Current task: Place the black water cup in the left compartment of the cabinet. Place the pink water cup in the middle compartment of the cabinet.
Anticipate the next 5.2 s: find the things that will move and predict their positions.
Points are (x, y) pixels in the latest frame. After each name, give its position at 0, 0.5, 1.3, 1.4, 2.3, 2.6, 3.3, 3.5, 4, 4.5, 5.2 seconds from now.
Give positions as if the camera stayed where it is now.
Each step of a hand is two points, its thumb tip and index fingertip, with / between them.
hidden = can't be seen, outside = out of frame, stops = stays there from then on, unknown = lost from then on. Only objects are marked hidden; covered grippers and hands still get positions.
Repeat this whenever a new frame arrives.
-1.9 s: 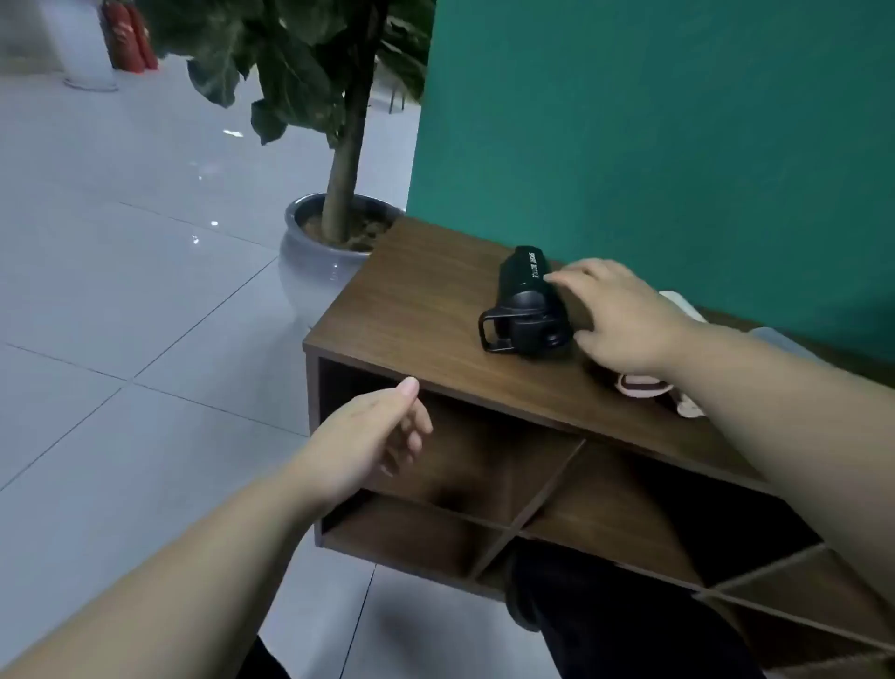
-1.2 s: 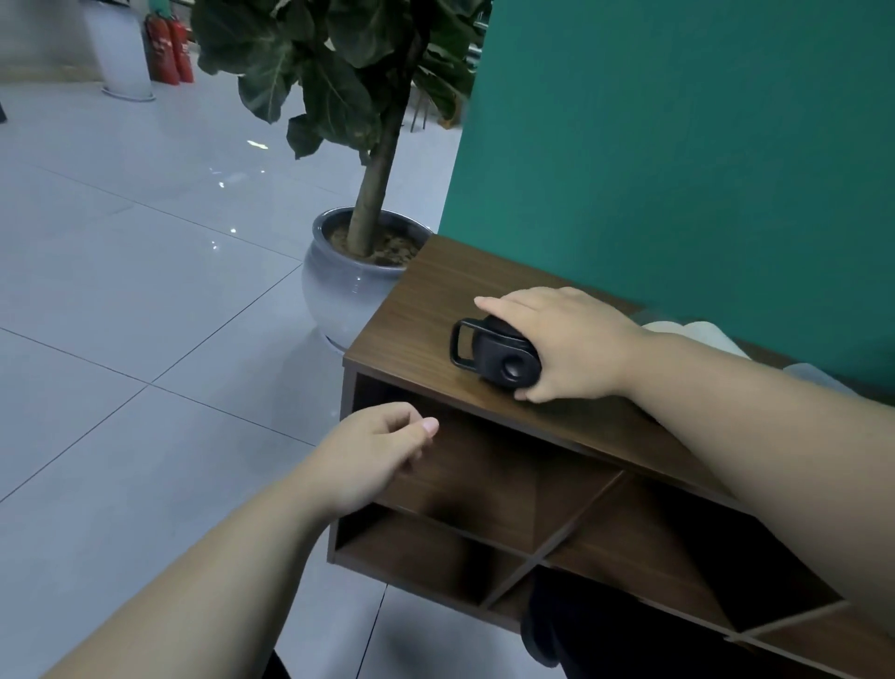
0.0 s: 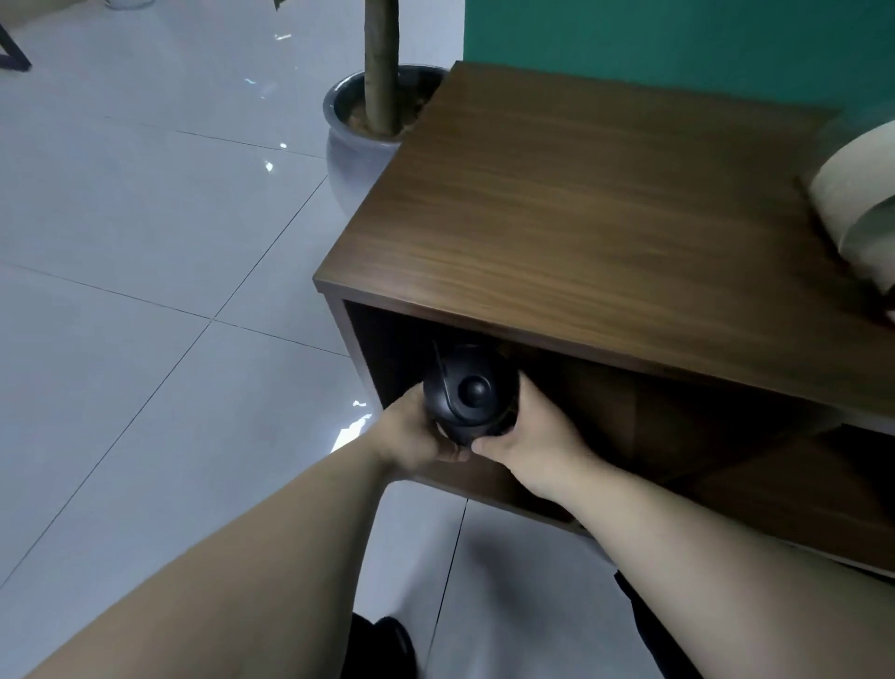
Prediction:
glass cup with pink lid and cream sleeve: (859, 196) (859, 196) (859, 196) (859, 196) (859, 196) (859, 196) (768, 250) (650, 426) (572, 462) (578, 422) (582, 418)
left hand: (452, 454)/(465, 424) (445, 435)/(448, 398) (446, 429)/(438, 379) (447, 429)/(438, 379) (478, 476)/(455, 488) (615, 571)/(608, 503) (614, 498)/(602, 402) (566, 557)/(575, 423) (592, 548)/(581, 463) (567, 481)/(553, 415) (552, 475)/(536, 412)
right hand: (473, 451)/(482, 373) (479, 432)/(484, 401) (440, 430)/(477, 393) (443, 427)/(480, 391) (568, 531)/(548, 497) outside outside (870, 614)/outside (572, 517)/(600, 395) (580, 448)/(596, 382) (567, 441)/(609, 383)

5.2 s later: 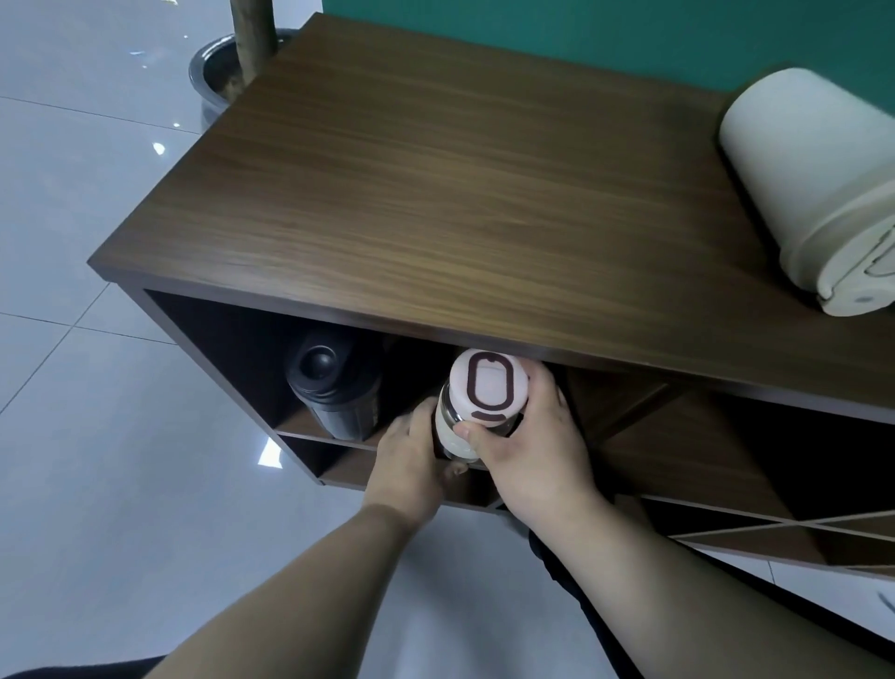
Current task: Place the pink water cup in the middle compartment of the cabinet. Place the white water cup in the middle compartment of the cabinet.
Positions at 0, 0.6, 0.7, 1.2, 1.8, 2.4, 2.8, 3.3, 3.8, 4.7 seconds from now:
white coffee tumbler with strap: (819, 186) (819, 186) (819, 186) (819, 186) (872, 252) (714, 495) (679, 442) (649, 433) stops
left hand: (456, 464)/(437, 401) (460, 503)/(454, 438) (459, 519)/(467, 502) (579, 504)/(600, 505) (653, 507)/(644, 485) (688, 579)/(648, 478) (649, 513)/(657, 460) (645, 480)/(625, 437) (628, 480)/(603, 434) (598, 485)/(590, 437)
right hand: (457, 430)/(498, 365) (480, 481)/(529, 370) (508, 504)/(512, 419) outside outside (795, 605)/(820, 421) (734, 514)/(742, 415) (686, 465)/(682, 397) (672, 473)/(712, 405) (648, 463)/(713, 408)

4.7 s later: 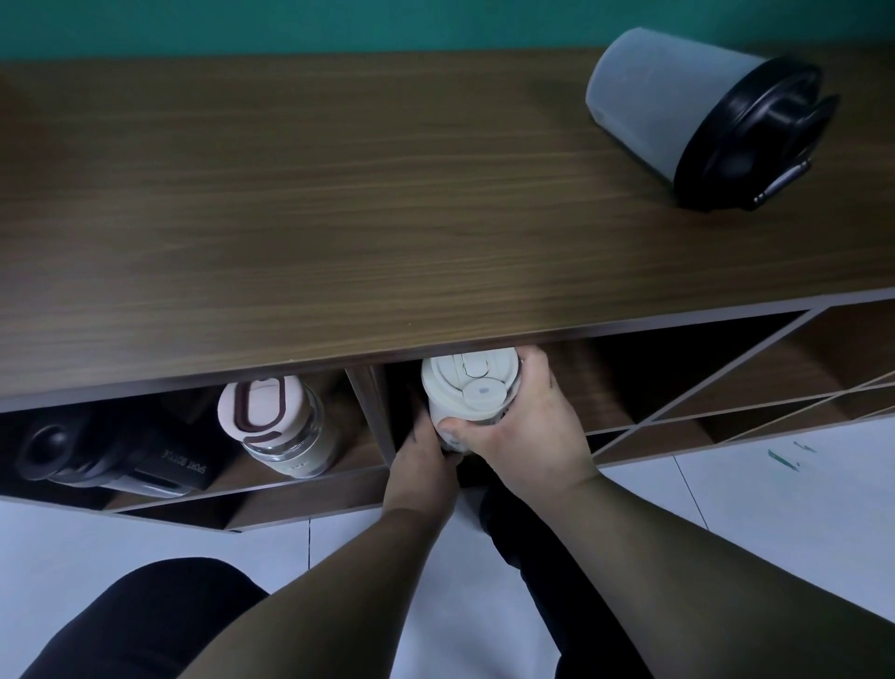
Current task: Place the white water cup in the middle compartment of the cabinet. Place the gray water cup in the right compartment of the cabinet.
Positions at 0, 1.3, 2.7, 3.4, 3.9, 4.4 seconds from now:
gray shaker cup with black lid: (706, 119) (706, 119) (612, 422) (578, 388) stops
left hand: (452, 453)/(439, 409) (530, 452)/(543, 443) (631, 499)/(586, 405) (582, 431)/(541, 384) (581, 430)/(537, 385) (598, 430)/(545, 380)
right hand: (439, 428)/(494, 356) (742, 107)/outside (629, 476)/(693, 340) (587, 403)/(604, 334) (584, 412)/(601, 336) (589, 423)/(608, 329)

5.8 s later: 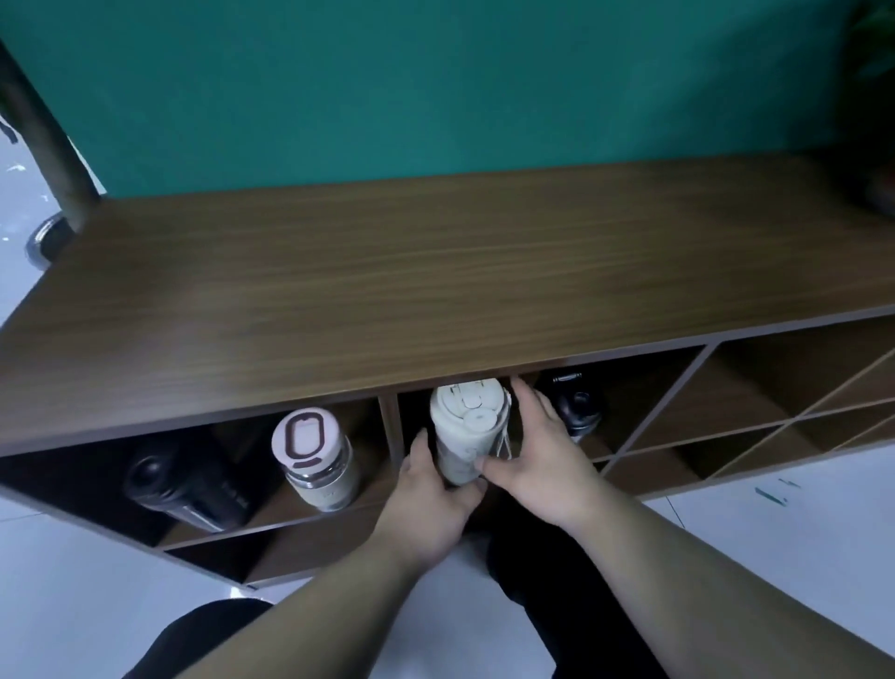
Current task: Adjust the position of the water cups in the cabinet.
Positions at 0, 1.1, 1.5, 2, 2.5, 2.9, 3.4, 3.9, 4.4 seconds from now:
black water bottle with loop handle: (189, 486) (189, 486) (189, 486) (189, 486) (189, 486) (189, 486) (214, 477) (222, 474) (225, 474)
glass cup with pink lid and cream sleeve: (317, 459) (317, 459) (317, 459) (311, 455) (313, 456) (286, 461) (299, 448) stops
left hand: (487, 480)/(436, 422) (473, 462)/(449, 423) (346, 547)/(329, 506) (337, 495)/(270, 452) (334, 496)/(303, 452) (320, 539)/(313, 516) (209, 515)/(136, 494) (201, 503)/(171, 492) (206, 505)/(168, 494)
right hand: (471, 460)/(508, 373) (467, 453)/(479, 396) (336, 555)/(331, 514) (267, 485)/(298, 423) (278, 478)/(298, 425) (250, 508)/(274, 425) (130, 526)/(204, 423) (151, 505)/(210, 423) (160, 507)/(212, 421)

